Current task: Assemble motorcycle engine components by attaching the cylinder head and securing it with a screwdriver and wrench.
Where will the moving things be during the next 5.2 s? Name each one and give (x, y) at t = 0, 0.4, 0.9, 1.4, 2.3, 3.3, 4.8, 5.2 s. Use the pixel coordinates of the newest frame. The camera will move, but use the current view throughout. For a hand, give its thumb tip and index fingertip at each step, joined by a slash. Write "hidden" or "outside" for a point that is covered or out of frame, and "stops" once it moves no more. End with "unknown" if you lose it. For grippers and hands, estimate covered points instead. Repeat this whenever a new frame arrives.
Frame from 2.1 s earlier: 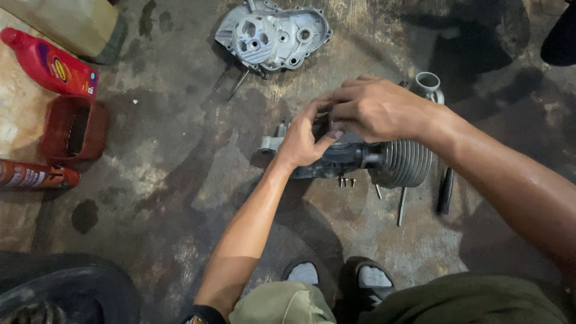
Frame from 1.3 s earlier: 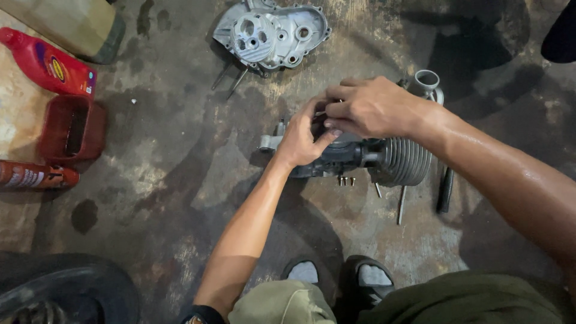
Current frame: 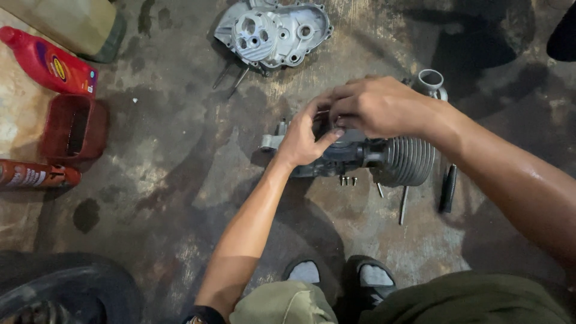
right hand: (337, 123)/(340, 121) (337, 125)/(341, 121) (331, 128)/(338, 124) (337, 127)/(341, 121) (364, 98)/(363, 87) (334, 130)/(335, 127) (331, 126)/(342, 113) (337, 126)/(338, 113)

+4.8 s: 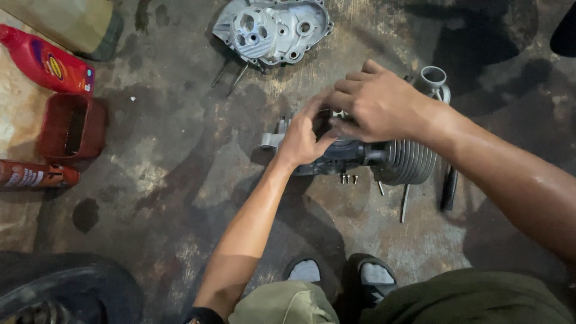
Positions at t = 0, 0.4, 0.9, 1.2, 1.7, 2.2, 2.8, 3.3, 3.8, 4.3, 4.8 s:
engine assembly with finned cylinder and carburetor: (354, 152) (356, 151) (356, 152) (356, 153) (357, 153) (356, 153) (357, 155) (361, 147) (363, 145) (365, 152) (364, 161)
small silver bolt: (356, 179) (356, 179) (356, 179) (356, 179) (356, 179) (356, 179) (356, 179) (356, 179) (364, 157) (373, 130) (386, 95)
left hand: (343, 128)/(336, 91) (339, 132)/(334, 93) (337, 132)/(335, 98) (337, 133)/(333, 97) (337, 134)/(333, 97) (342, 127)/(334, 92) (343, 134)/(336, 101) (342, 131)/(338, 101) (345, 133)/(339, 103) (348, 145)/(342, 114) (359, 159)/(351, 129)
right hand: (334, 121)/(345, 108) (341, 121)/(341, 108) (335, 123)/(333, 104) (333, 127)/(335, 108) (332, 123)/(340, 113) (327, 126)/(343, 114) (331, 124)/(340, 113) (395, 209)/(401, 210) (354, 196)/(365, 199) (393, 217)/(391, 201) (389, 107)/(390, 95)

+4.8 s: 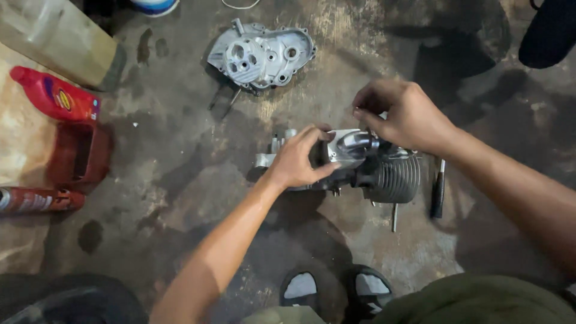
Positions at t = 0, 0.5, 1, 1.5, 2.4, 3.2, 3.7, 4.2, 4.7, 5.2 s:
small silver bolt: (356, 110) (338, 127) (332, 131) hidden hidden hidden hidden hidden hidden hidden
left hand: (338, 169)/(329, 142) (341, 173)/(316, 129) (343, 170)/(316, 126) (343, 169)/(320, 128) (342, 171)/(322, 129) (341, 168)/(318, 125) (340, 167)/(317, 125) (338, 166)/(315, 125) (338, 166)/(313, 124) (336, 162)/(312, 121)
right hand: (359, 120)/(358, 109) (343, 133)/(341, 122) (338, 137)/(337, 129) (339, 136)/(339, 132) (336, 137)/(348, 130) (333, 134)/(341, 127) (332, 131)/(340, 125) (328, 125)/(337, 125) (326, 123)/(339, 121) (331, 127)/(339, 127)

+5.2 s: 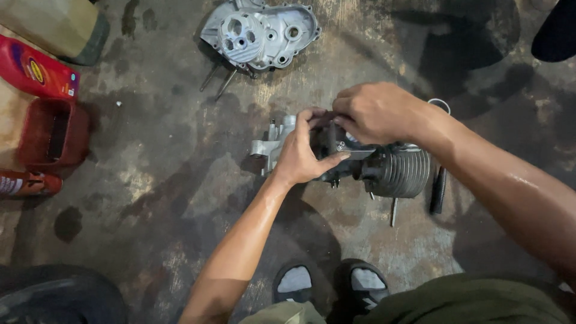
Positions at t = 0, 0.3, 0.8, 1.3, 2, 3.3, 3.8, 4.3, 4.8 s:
engine assembly with finned cylinder and carburetor: (345, 160) (345, 160) (352, 157) (364, 156) (363, 157) (354, 161) stops
L-shaped steel hex key: (372, 195) (372, 195) (372, 195) hidden hidden (375, 80) (358, 85) stops
left hand: (344, 158)/(321, 113) (345, 158)/(320, 113) (346, 155)/(322, 112) (348, 154)/(325, 112) (348, 154)/(326, 112) (347, 154)/(333, 109) stops
right hand: (341, 120)/(349, 121) (339, 121)/(351, 121) (395, 201)/(400, 198) (378, 199)/(382, 199) (371, 199)/(378, 205) (380, 84)/(384, 66) (366, 85)/(371, 64) (384, 77)/(364, 58) (358, 36)/(357, 21)

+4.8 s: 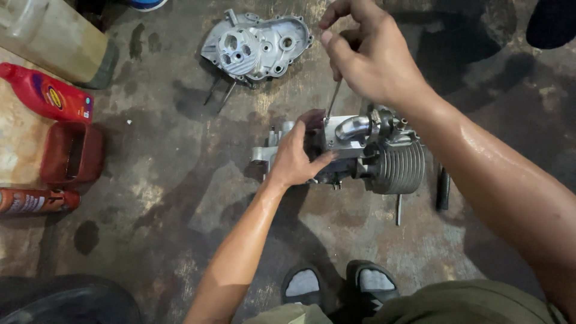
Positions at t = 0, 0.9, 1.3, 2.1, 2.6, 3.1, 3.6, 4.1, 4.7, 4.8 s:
right hand: (329, 40)/(327, 26) (343, 77)/(338, 48) (325, 40)/(336, 57) (342, 74)/(355, 61) (331, 39)/(335, 45) (338, 59)/(359, 63) (349, 75)/(347, 62) (335, 59)/(325, 51) (330, 78)/(364, 73) (339, 87)/(344, 57)

